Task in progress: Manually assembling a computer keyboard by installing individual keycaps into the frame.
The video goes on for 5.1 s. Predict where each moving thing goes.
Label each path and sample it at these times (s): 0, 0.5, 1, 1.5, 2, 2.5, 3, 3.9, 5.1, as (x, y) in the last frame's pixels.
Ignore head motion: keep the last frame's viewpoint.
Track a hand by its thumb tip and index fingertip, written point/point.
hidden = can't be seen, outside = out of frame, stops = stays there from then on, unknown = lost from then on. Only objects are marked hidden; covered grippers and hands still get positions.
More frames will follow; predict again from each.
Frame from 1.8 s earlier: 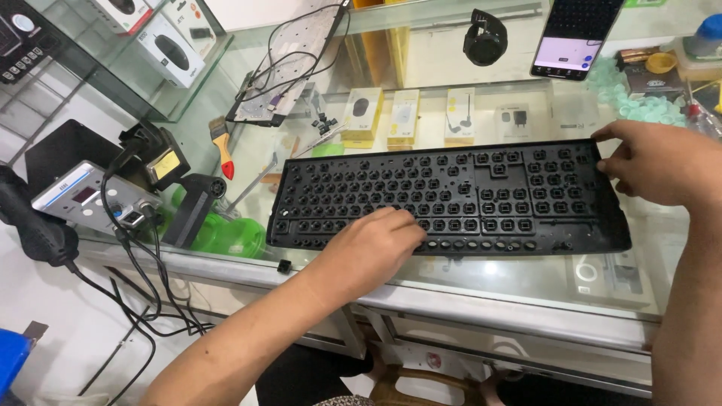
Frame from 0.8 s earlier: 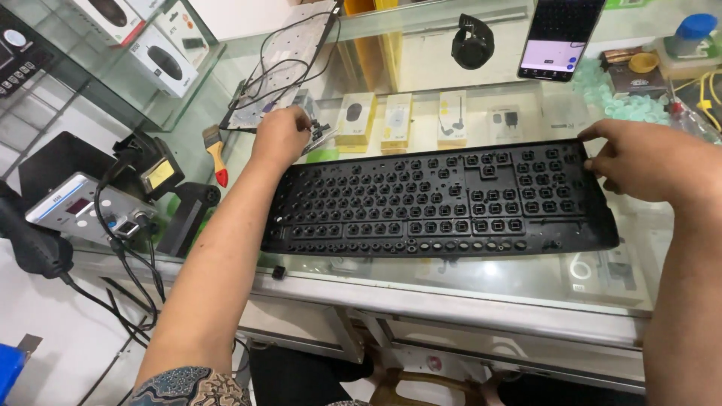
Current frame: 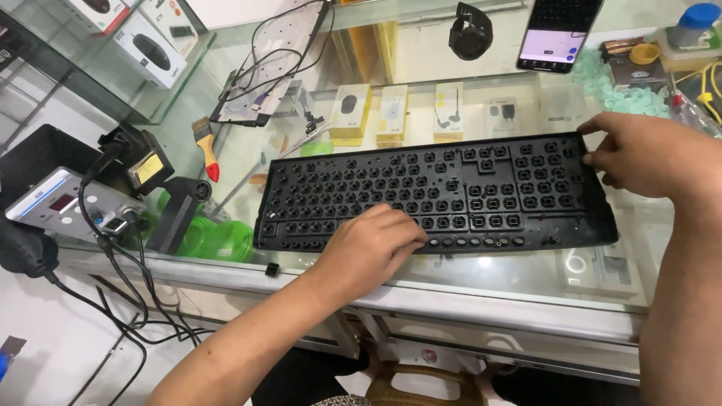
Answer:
left hand: (421, 247)/(423, 240) (334, 147)/(346, 132) (308, 123)/(306, 129) (413, 218)/(431, 208) (417, 251)/(443, 241) (329, 129)/(338, 111) (311, 129)/(308, 130) (440, 242)/(459, 239) (292, 113)/(313, 104)

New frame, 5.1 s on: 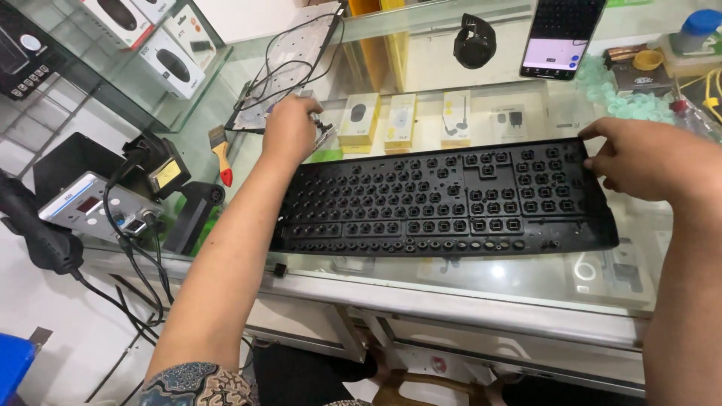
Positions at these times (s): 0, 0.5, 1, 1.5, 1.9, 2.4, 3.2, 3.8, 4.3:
left hand: (301, 120)/(322, 112) (311, 121)/(319, 118) (445, 249)/(459, 238) (456, 247)/(466, 239) (328, 121)/(342, 110) (309, 120)/(315, 119) (468, 242)/(472, 245) (315, 123)/(328, 117) (314, 122)/(324, 122)

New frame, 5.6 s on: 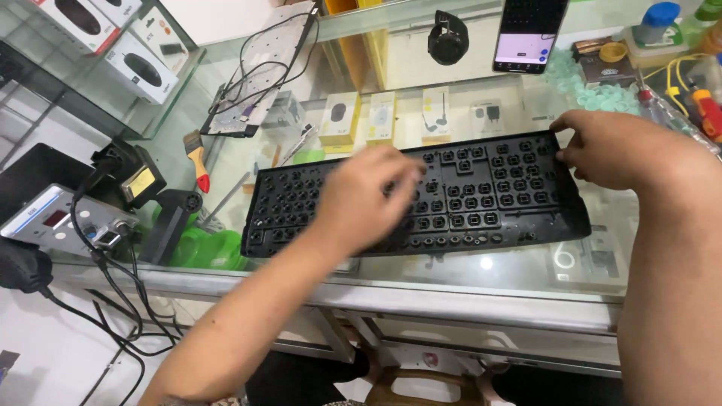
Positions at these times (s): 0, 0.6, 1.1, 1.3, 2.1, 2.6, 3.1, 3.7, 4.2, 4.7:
left hand: (418, 175)/(423, 170) (303, 125)/(314, 122) (463, 223)/(462, 220) (481, 240)/(477, 237) (489, 250)/(484, 246) (301, 117)/(317, 113) (344, 129)/(353, 120) (482, 232)/(496, 234) (469, 231)/(502, 207) (257, 207)/(256, 197)
right hand: (566, 154)/(554, 134) (567, 153)/(556, 132) (569, 153)/(554, 134) (567, 153)/(555, 135) (563, 151)/(554, 134) (562, 152)/(556, 133) (567, 153)/(558, 134) (566, 155)/(556, 133) (566, 155)/(556, 133) (569, 153)/(574, 165)

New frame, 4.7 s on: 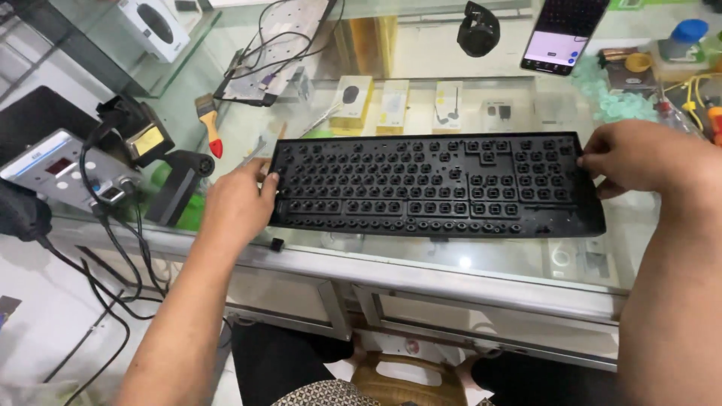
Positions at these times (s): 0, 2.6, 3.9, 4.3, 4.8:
black keyboard frame: (433, 185) (413, 176) (396, 187) stops
left hand: (272, 177)/(270, 167) (261, 191)/(271, 168) (252, 187)/(267, 178) stops

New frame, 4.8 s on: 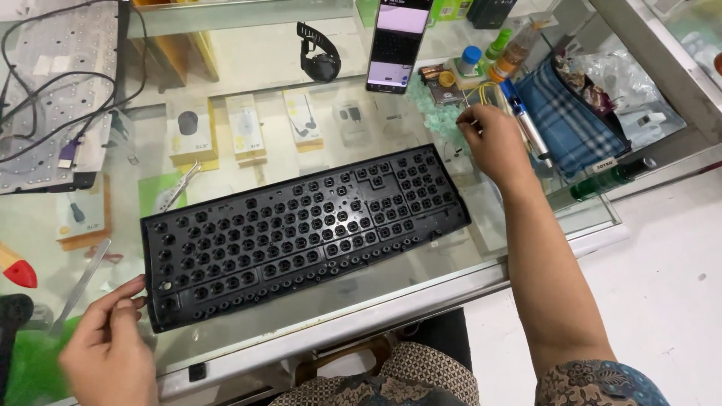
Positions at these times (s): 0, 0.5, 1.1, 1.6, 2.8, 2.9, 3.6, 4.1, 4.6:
mint green rubber dome: hidden hidden hidden hidden (416, 155) (405, 160) (396, 163) stops
right hand: (463, 124)/(458, 123) (437, 148)/(433, 149) (431, 158)/(428, 155) (453, 132)/(448, 131) (423, 153)/(412, 152) (410, 161)/(404, 157) (417, 143)/(412, 143) (453, 126)/(452, 123) (432, 130)/(431, 130)

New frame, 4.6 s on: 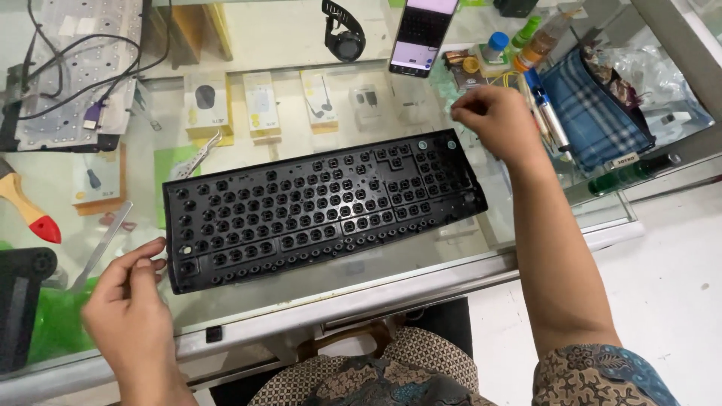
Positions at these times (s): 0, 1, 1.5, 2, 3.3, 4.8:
mint green rubber dome: (453, 114) (424, 145) stops
mint green rubber dome: hidden hidden hidden hidden (360, 208) (350, 198)
right hand: (454, 113)/(453, 113) (488, 111)/(483, 108) (492, 118)/(487, 114) (499, 106)/(486, 100) (373, 206)/(355, 171) (366, 189)/(356, 189)

